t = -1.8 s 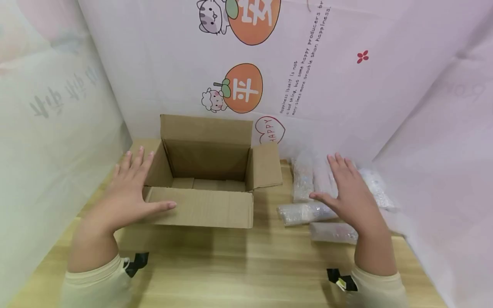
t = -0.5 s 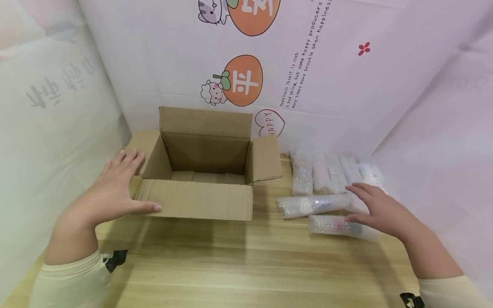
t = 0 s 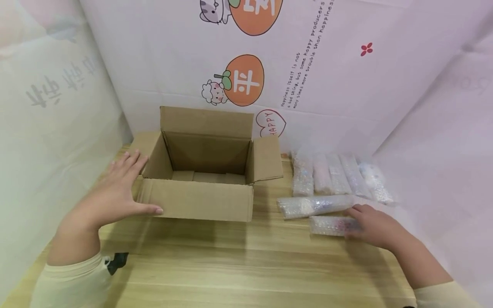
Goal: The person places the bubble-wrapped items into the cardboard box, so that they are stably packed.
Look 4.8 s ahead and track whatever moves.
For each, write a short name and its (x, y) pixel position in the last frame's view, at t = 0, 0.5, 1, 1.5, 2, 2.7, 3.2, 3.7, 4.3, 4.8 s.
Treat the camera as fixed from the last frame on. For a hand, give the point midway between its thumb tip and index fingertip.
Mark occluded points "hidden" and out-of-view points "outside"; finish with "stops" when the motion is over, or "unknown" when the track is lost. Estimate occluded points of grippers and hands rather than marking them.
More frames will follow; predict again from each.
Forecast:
bubble-wrapped tube with pink and dark markings: (344, 227) (345, 226) (343, 219) (342, 187) (318, 152) (267, 125) (228, 131) (205, 153) (201, 173) hidden
right hand: (348, 226) (349, 227) (351, 221) (350, 191) (333, 161) (282, 132) (244, 135) (221, 155) (215, 174) (215, 173)

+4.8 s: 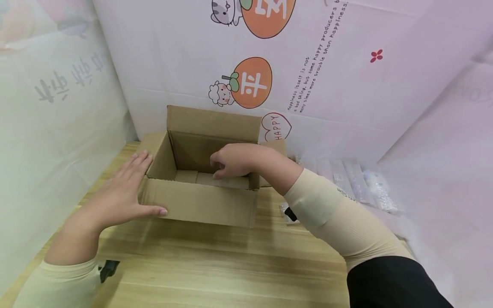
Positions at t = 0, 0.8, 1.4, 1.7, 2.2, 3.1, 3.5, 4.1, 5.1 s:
bubble-wrapped tube with blue markings: (290, 215) (290, 215) (290, 215) (290, 215) (290, 215) (318, 212) (317, 211) (318, 208) (328, 164)
right hand: (220, 175) (253, 141) (309, 132) (329, 149) (340, 181) (331, 211) (330, 211) (332, 207) (348, 167)

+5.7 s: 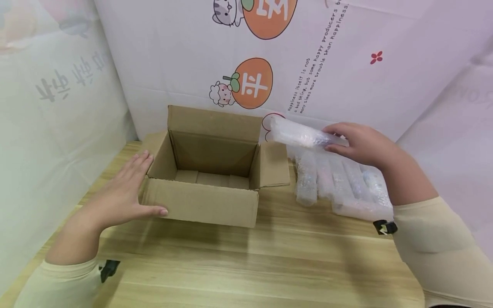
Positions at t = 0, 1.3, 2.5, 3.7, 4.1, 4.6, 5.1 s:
bubble-wrapped tube with blue markings: (308, 137) (243, 114) (215, 139) (214, 180) stops
right hand: (329, 142) (266, 119) (232, 142) (259, 130) (283, 126) (315, 136) (341, 150)

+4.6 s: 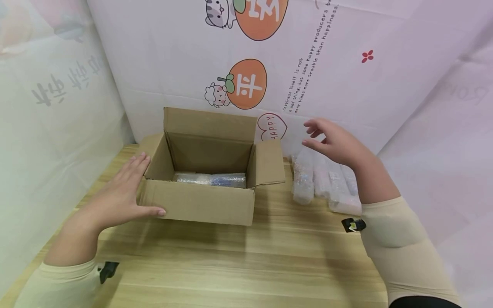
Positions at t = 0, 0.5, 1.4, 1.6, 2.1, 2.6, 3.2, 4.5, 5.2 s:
bubble-wrapped pale pink item: (347, 204) (347, 204) (347, 204) (347, 204) (357, 206) (356, 203) (347, 182) (306, 134) (276, 120)
right hand: (308, 134) (334, 148) (357, 191) (361, 199) (366, 207) (367, 203) (357, 182) (319, 134) (288, 121)

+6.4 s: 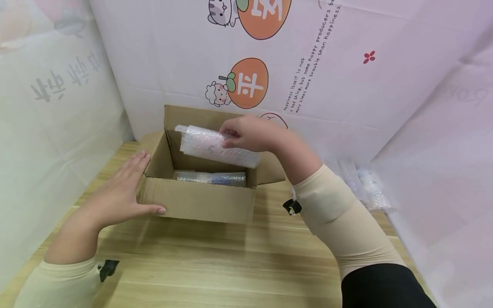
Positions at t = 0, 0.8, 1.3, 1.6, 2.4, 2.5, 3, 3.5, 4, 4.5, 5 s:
bubble-wrapped pale pink item: (220, 146) (210, 174) (203, 180) stops
right hand: (226, 144) (216, 172) (223, 162) (237, 147) (293, 132) (304, 132) (328, 141) (314, 161) (308, 174) stops

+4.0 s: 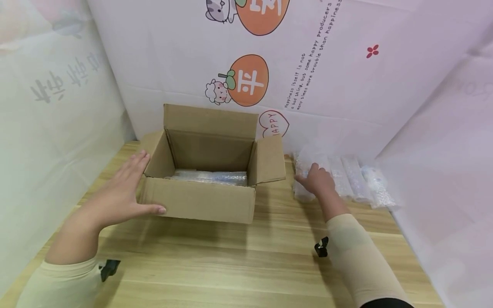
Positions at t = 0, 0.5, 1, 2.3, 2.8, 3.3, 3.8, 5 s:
bubble-wrapped multicolored speckled item: (304, 175) (304, 176) (305, 177) (310, 159) (313, 143) (303, 124) (283, 110) (211, 126)
right hand: (310, 173) (309, 176) (311, 176) (324, 158) (329, 143) (324, 131) (304, 117) (236, 127)

